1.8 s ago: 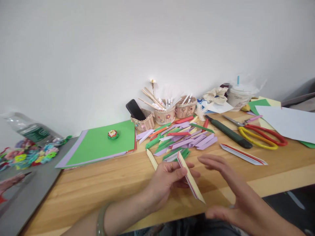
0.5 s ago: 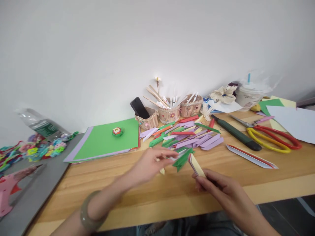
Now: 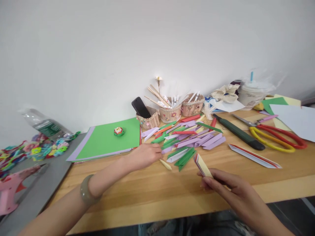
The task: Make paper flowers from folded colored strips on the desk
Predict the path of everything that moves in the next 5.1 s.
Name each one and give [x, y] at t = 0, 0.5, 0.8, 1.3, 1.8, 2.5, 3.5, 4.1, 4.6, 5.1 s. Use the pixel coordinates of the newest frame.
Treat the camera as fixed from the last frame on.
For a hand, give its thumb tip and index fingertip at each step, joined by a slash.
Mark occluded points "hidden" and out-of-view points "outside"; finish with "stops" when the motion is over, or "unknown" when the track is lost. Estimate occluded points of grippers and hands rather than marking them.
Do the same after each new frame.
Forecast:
stack of folded paper strips with yellow outside: [205, 170] [186, 177] [185, 173] [193, 171] [191, 164] [185, 161] [191, 169] [190, 162] [190, 167] [192, 169]
single pale yellow folded paper strip: [163, 161] [179, 165] [182, 170] hidden hidden hidden hidden hidden hidden hidden
red and white nested folded paper strips: [255, 157] [255, 157] [255, 157] [255, 157] [253, 154] [249, 157] [198, 170] [201, 160] hidden hidden
left hand: [160, 158]/[162, 162] [179, 171]/[184, 173] [188, 172]/[195, 177] [195, 173]/[191, 184] [196, 166]/[198, 173] [193, 160]/[194, 166] [196, 163]/[192, 175] [199, 166]/[194, 173] [191, 159]/[200, 173] [195, 170]/[194, 176]
right hand: [202, 177]/[204, 185] [196, 175]/[194, 181] [195, 169]/[193, 167] [195, 170]/[197, 162] [257, 157]/[253, 153] [246, 159]/[246, 149] [213, 185]/[195, 174] [206, 156]/[204, 150] [202, 159]/[200, 158] [207, 168]/[187, 158]

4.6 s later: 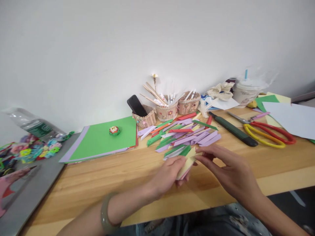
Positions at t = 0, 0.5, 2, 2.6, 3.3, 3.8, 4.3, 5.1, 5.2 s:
stack of folded paper strips with yellow outside: [187, 165] [188, 166] [181, 161] [183, 166] stops
left hand: [187, 156]/[196, 170] [191, 168]/[190, 173] [190, 154]/[192, 167] [194, 161]/[194, 164] [194, 161]/[193, 163] [201, 164]/[197, 164] [200, 164]/[198, 157] [192, 169]/[196, 171] [192, 171]/[198, 175]
right hand: [198, 156]/[195, 156] [203, 164]/[184, 155] [194, 174]/[187, 166] [183, 192]/[184, 145] [196, 191]/[202, 139] [183, 184]/[180, 149] [181, 180]/[177, 145] [189, 157]/[180, 157] [189, 160]/[183, 162]

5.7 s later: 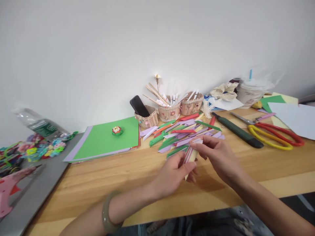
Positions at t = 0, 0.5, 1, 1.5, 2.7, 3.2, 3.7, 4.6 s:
stack of folded paper strips with yellow outside: [190, 159] [189, 163] [185, 162] [188, 166] [177, 153] [179, 155] [178, 145] [183, 144]
left hand: [199, 160]/[195, 163] [194, 160]/[200, 168] [201, 167]/[197, 167] [200, 172]/[202, 176] [179, 142]/[185, 150] [185, 148]/[188, 153] [181, 150]/[178, 143] [176, 148]/[181, 133]
right hand: [188, 144]/[195, 152] [189, 145]/[191, 151] [181, 146]/[184, 154] [191, 160]/[184, 155] [178, 166]/[172, 139] [179, 174]/[179, 134] [181, 152]/[182, 151] [188, 148]/[187, 152]

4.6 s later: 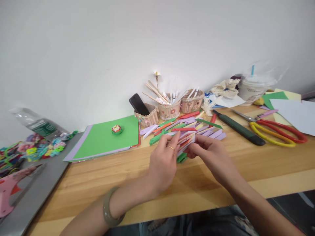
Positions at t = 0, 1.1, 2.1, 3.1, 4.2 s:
stack of folded paper strips with yellow outside: [184, 143] [184, 148] [185, 149] [189, 157] [192, 173]
left hand: [177, 146]/[181, 131] [185, 144]/[188, 138] [186, 146]/[189, 138] [193, 159]/[197, 150] [182, 178]/[188, 165]
right hand: [189, 147]/[188, 150] [187, 143]/[195, 151] [189, 143]/[200, 144] [207, 159]/[189, 150] [212, 180]/[194, 170]

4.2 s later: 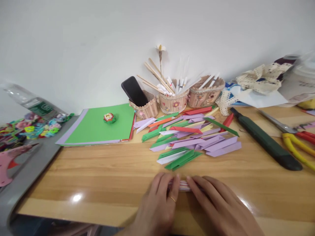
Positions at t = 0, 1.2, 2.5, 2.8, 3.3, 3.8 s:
stack of folded paper strips with yellow outside: [184, 186] [185, 188] [181, 195] [189, 193] [197, 185] [203, 158]
left hand: [169, 189]/[180, 175] [172, 193]/[183, 180] [183, 201]/[184, 186] [199, 204]/[196, 189] [206, 185]/[207, 181] [211, 160]/[204, 155]
right hand: [207, 201]/[187, 182] [205, 205]/[184, 182] [214, 203]/[199, 205] [215, 190]/[208, 198] [219, 177]/[212, 182] [268, 93]/[250, 105]

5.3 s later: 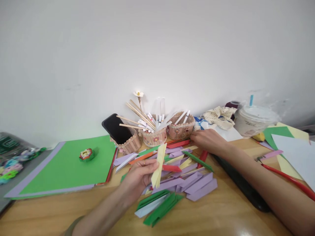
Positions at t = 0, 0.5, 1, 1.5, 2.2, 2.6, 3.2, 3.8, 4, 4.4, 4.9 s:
stack of folded paper strips with yellow outside: [158, 166] [156, 164] [159, 164] [163, 167] [162, 166] [162, 168] [166, 190] [165, 212] [166, 174] [164, 166] [158, 165]
thin clear elastic band: hidden [188, 131] [159, 162] [162, 167] [161, 166] [163, 168] [167, 189] [163, 217] [164, 176] [162, 170] [160, 167]
left hand: [162, 163]/[164, 163] [159, 161]/[162, 161] [161, 162]/[163, 169] [166, 168]/[167, 169] [163, 166]/[160, 163] [161, 168]/[162, 166] [165, 192]/[167, 184] [161, 209]/[168, 192] [165, 180]/[163, 173] [168, 173]/[164, 169] [163, 169]/[162, 164]
right hand: [197, 139]/[196, 143] [190, 134]/[189, 135] [157, 168]/[165, 177] [162, 170]/[170, 178] [160, 169]/[167, 178] [165, 172]/[169, 176] [173, 182]/[160, 183] [171, 199]/[168, 212] [170, 176]/[177, 185] [168, 168]/[172, 176] [176, 163]/[172, 165]

